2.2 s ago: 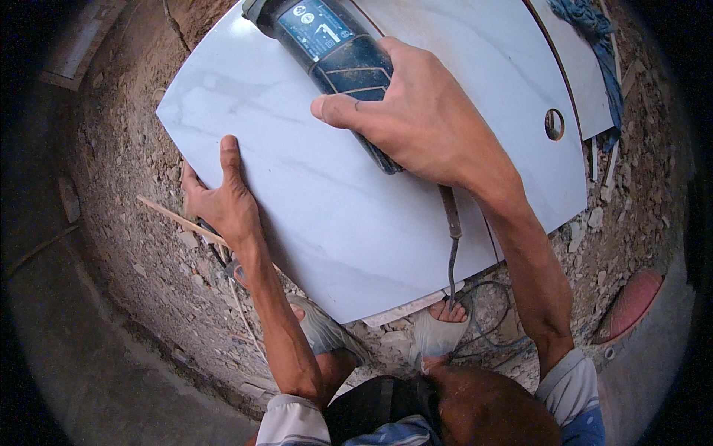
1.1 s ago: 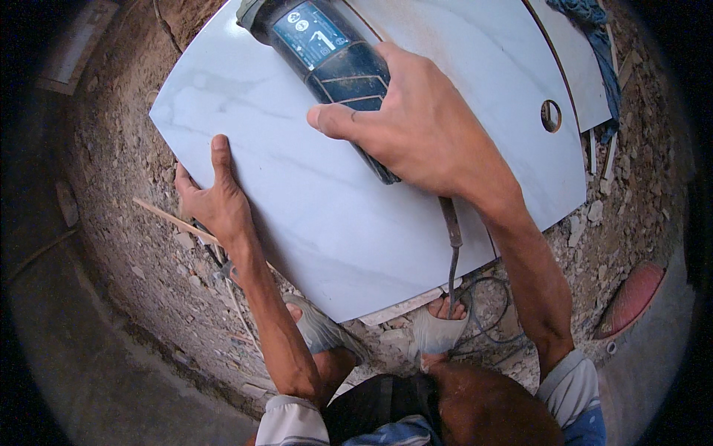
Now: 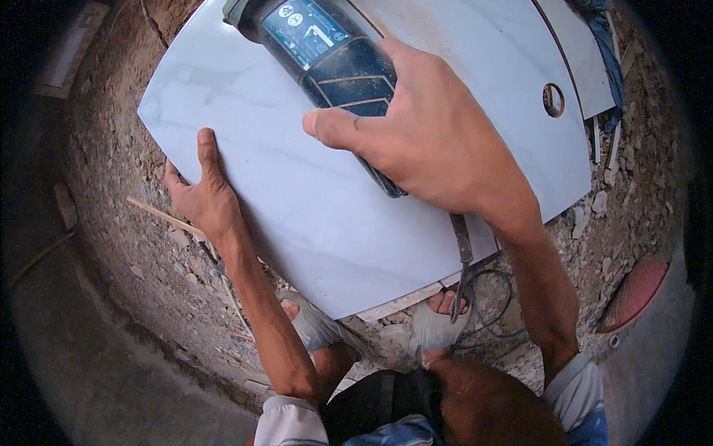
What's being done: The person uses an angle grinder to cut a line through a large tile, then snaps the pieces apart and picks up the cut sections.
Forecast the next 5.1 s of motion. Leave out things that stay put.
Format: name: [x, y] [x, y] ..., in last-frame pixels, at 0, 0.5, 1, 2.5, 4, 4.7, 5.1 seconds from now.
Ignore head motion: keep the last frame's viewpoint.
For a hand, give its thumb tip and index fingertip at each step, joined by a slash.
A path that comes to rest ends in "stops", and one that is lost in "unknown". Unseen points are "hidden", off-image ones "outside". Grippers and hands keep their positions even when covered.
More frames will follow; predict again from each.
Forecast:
blue angle grinder: [317, 49] [324, 55] [333, 62] [346, 83] [372, 112] [379, 125] [386, 137]
right hand: [328, 121]/[373, 105] [338, 130]/[382, 112] [344, 142]/[389, 119] [356, 164]/[390, 122] [382, 193]/[408, 158] [388, 201]/[417, 172] [394, 211]/[423, 170]

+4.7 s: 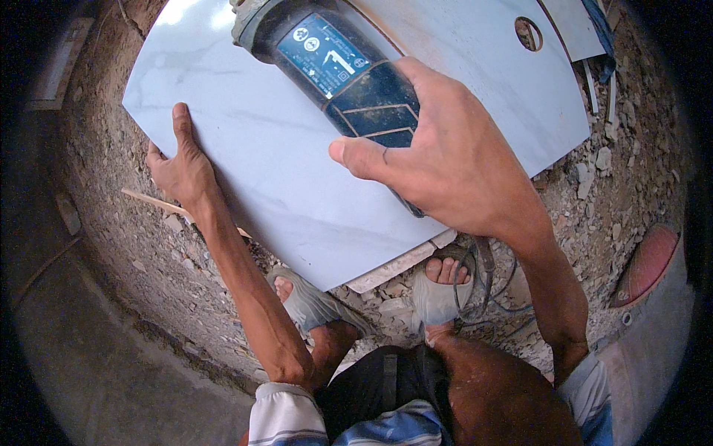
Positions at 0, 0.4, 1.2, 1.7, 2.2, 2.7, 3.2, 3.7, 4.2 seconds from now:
blue angle grinder: [338, 72] [346, 83] [357, 94] [366, 103] [375, 113] [382, 120] [390, 130] [397, 139] [405, 149]
right hand: [354, 147]/[388, 118] [361, 157]/[394, 116] [371, 173]/[401, 132] [380, 184]/[408, 142] [386, 191]/[414, 146] [394, 199]/[419, 156] [399, 208]/[426, 163] [404, 215]/[431, 166] [409, 227]/[436, 177]

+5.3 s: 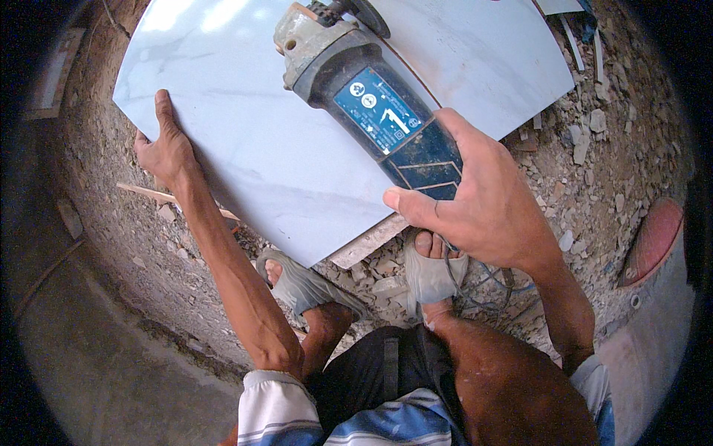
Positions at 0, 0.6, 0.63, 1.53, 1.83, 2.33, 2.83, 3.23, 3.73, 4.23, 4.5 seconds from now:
blue angle grinder: [385, 122] [400, 134] [400, 135] [409, 149] [413, 155] [419, 165] [428, 174] [434, 182] [438, 189] [447, 199] [450, 204]
left hand: [167, 89]/[156, 109] [168, 83]/[148, 126] [168, 84]/[147, 126] [168, 87]/[154, 113] [166, 88]/[155, 107] [167, 87]/[153, 116] [168, 86]/[154, 113] stops
right hand: [395, 197]/[424, 149] [410, 204]/[432, 163] [409, 206]/[431, 165] [419, 218]/[439, 172] [418, 229]/[445, 175] [425, 241]/[449, 184] [432, 247]/[457, 197] [437, 252]/[465, 207] [441, 258]/[470, 216] [447, 267]/[473, 221] [450, 270]/[478, 229]

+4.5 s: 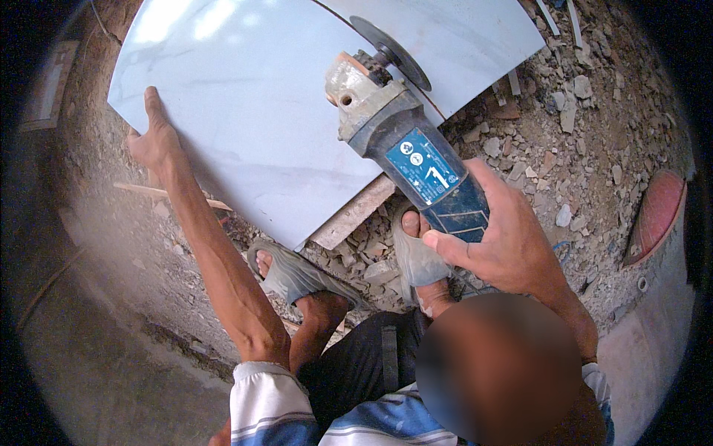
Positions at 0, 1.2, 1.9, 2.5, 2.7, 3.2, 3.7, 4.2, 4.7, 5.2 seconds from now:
blue angle grinder: [424, 169] [445, 198] [456, 210] [444, 197] [442, 190] [448, 197] [454, 204] [460, 208] [462, 221] [488, 192]
left hand: [155, 87]/[147, 110] [155, 85]/[148, 107] [157, 86]/[151, 108] [155, 87]/[151, 107] [155, 87]/[151, 110] [154, 88]/[148, 118] [154, 86]/[147, 117] [154, 86]/[148, 115] [142, 99]/[126, 126] [464, 189]/[459, 153]
right hand: [429, 238]/[458, 195] [453, 261]/[467, 205] [460, 270]/[472, 213] [448, 262]/[467, 205] [445, 258]/[464, 205] [449, 261]/[467, 211] [455, 265]/[473, 214] [456, 265]/[472, 214] [452, 284]/[471, 211] [445, 247]/[476, 193]

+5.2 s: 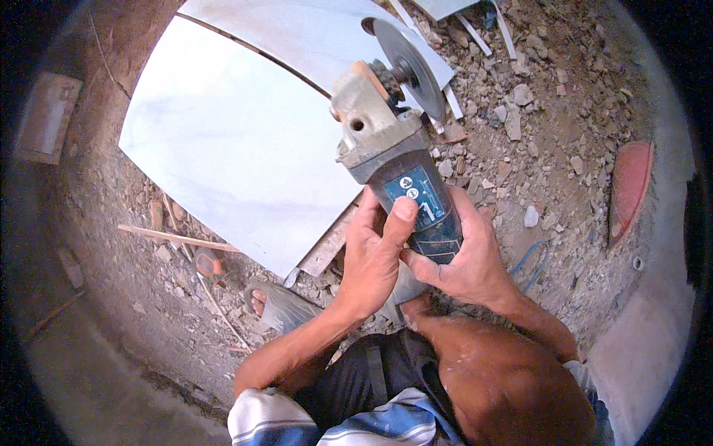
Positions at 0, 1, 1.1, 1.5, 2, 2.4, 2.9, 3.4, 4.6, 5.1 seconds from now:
blue angle grinder: [405, 184] [537, 178] [543, 179] [528, 178] [531, 184] stops
white tile piece with round hole: [317, 31] [317, 31] [317, 31] [324, 32] [325, 18] [330, 3] outside outside outside outside
blue cloth rag: [488, 13] [488, 13] [488, 13] [488, 13] [488, 13] [488, 13] [488, 13] outside hidden outside
left hand: [405, 196]/[406, 174] [426, 140]/[437, 147] [413, 127]/[422, 132] [406, 110]/[399, 108] [424, 98]/[405, 86] [429, 92]/[415, 82] [431, 19]/[423, 20] [421, 26]/[413, 30] [460, 31]/[461, 41] [166, 104]/[150, 109]
right hand: [407, 252]/[427, 204] [520, 207]/[549, 202] [523, 208]/[552, 203] [510, 207]/[539, 202] [490, 173]/[483, 165] [438, 73]/[423, 65] [446, 12]/[430, 11] outside unknown

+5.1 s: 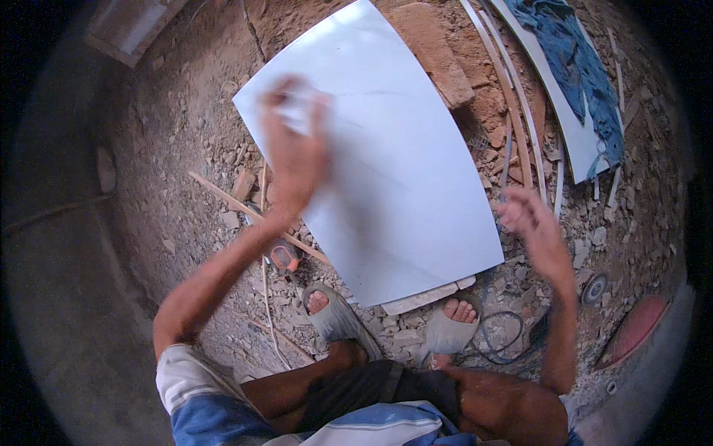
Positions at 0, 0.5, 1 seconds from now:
large white marble tile piece: [373, 156] [355, 175] [195, 316]
left hand: [323, 104]/[294, 92] [229, 89]/[253, 91] [47, 329]/[68, 314]
right hand: [506, 207]/[505, 195] [495, 220]/[489, 224] [451, 244]/[451, 257]

